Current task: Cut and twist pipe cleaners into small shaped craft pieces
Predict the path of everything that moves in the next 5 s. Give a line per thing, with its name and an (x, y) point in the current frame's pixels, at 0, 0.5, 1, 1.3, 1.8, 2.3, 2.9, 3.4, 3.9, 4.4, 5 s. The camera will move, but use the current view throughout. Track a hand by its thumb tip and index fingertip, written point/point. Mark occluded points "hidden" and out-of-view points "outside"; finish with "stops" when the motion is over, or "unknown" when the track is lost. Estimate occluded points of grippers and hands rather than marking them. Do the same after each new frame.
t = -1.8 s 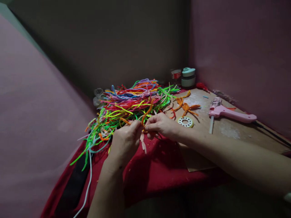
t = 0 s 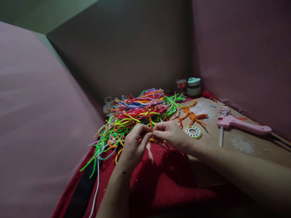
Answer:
orange pipe cleaner piece: (151, 128) (151, 129) (150, 134) (149, 135) (149, 135) (150, 135) (149, 135) (151, 136) stops
left hand: (151, 133)/(150, 135) (149, 135)/(151, 135) (146, 135)/(149, 137) (144, 134)/(145, 137) (148, 136)/(150, 140) (148, 134)/(150, 137) (146, 135)/(147, 137) (149, 134)/(149, 135) (150, 131)/(150, 133) stops
right hand: (151, 135)/(154, 139) (153, 137)/(154, 141) (153, 138)/(153, 143) (153, 140)/(155, 146) (152, 138)/(152, 143) (152, 136)/(152, 141) (148, 138)/(149, 144) (149, 141)/(151, 145) (150, 138)/(153, 146) (150, 138)/(151, 145) (150, 134)/(148, 144)

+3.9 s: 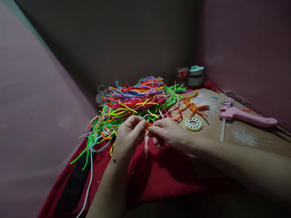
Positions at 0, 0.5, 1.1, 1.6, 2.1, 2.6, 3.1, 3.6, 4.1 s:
orange pipe cleaner piece: (149, 126) (148, 127) (149, 128) (149, 130) (154, 120) (155, 120) (154, 125) (157, 122) (155, 125)
left hand: (147, 123)/(147, 124) (146, 121)/(146, 126) (146, 121)/(147, 126) (150, 124)/(149, 126) (150, 122)/(153, 127) (158, 129)/(156, 138) (160, 135)/(156, 139) (147, 127)/(151, 123) (147, 128)/(148, 121)
right hand: (147, 129)/(151, 138) (147, 129)/(149, 137) (148, 125)/(145, 137) (148, 131)/(150, 139) (149, 124)/(151, 128) (150, 124)/(153, 128) (153, 120)/(154, 123) (156, 115)/(159, 117) (155, 123)/(157, 124)

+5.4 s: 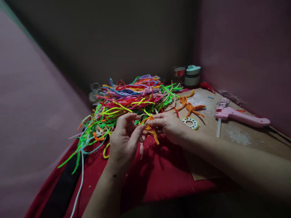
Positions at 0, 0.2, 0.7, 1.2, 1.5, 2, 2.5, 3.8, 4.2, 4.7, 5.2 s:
orange pipe cleaner piece: (151, 126) (150, 126) (147, 127) (149, 125) (149, 127) (149, 128) (149, 127) (143, 120) stops
left hand: (144, 127)/(140, 119) (144, 126)/(142, 132) (150, 129)/(146, 132) (147, 133)/(147, 119) (147, 134)/(149, 127) (146, 130)/(147, 126) (148, 130)/(144, 132) (146, 130)/(140, 130) (145, 129)/(141, 128) (145, 130)/(142, 129) (143, 131)/(141, 130)

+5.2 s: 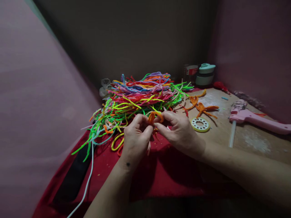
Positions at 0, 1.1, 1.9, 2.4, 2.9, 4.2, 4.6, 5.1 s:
orange pipe cleaner piece: (153, 117) (156, 117) (158, 116) (158, 123) (158, 125) (157, 123) (153, 121) (151, 126)
left hand: (152, 127)/(151, 126) (152, 125)/(152, 124) (155, 122)/(156, 119) (157, 124)/(156, 125) (153, 125)/(152, 127) (158, 127)/(154, 133) (151, 121)/(151, 117) (149, 121)/(151, 126)
right hand: (159, 124)/(158, 126) (157, 122)/(162, 125) (155, 120)/(160, 124) (159, 113)/(160, 118) (160, 112)/(163, 116) (157, 117)/(159, 123) (153, 123)/(153, 130) (150, 130)/(153, 138)

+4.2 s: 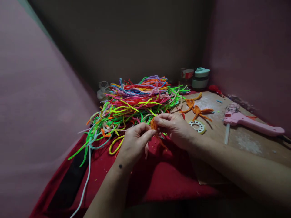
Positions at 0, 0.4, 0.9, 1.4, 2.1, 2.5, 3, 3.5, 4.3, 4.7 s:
orange pipe cleaner piece: (154, 127) (151, 125) (149, 130) (148, 126) (150, 128) stops
left hand: (156, 131)/(152, 137) (148, 125)/(149, 121) (147, 125)/(148, 130) (149, 127)/(149, 130) (151, 129)/(150, 133) (150, 131)/(150, 134) (151, 130)/(150, 132) (151, 130)/(151, 133) (151, 128)/(150, 131) (154, 131)/(152, 136)
right hand: (154, 121)/(156, 127) (150, 128)/(150, 134) (148, 134)/(150, 142) (149, 131)/(155, 141) (155, 133)/(155, 136) (155, 133)/(154, 136) (153, 135)/(152, 137) (152, 137)/(152, 140) (153, 134)/(152, 138) (154, 135)/(154, 136)

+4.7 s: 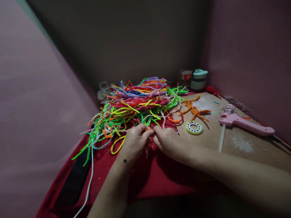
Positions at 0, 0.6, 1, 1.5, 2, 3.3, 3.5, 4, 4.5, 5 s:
orange pipe cleaner piece: (150, 129) (150, 133) (150, 134) (150, 129) (150, 128) (153, 130) (152, 130) (154, 132) (155, 125) (157, 121)
left hand: (154, 131)/(152, 136) (153, 131)/(147, 136) (153, 133)/(149, 135) (147, 125)/(147, 129) (151, 132)/(151, 133) (151, 128)/(151, 128) (150, 126)/(150, 130) (151, 127)/(152, 130) (154, 130)/(153, 134) (155, 125)/(155, 125)
right hand: (154, 136)/(154, 136) (152, 137)/(150, 141) (152, 139)/(153, 143) (149, 132)/(154, 137) (149, 134)/(153, 137) (150, 134)/(153, 138) (150, 134)/(153, 139) (150, 132)/(153, 139) (153, 124)/(157, 130) (155, 120)/(156, 123)

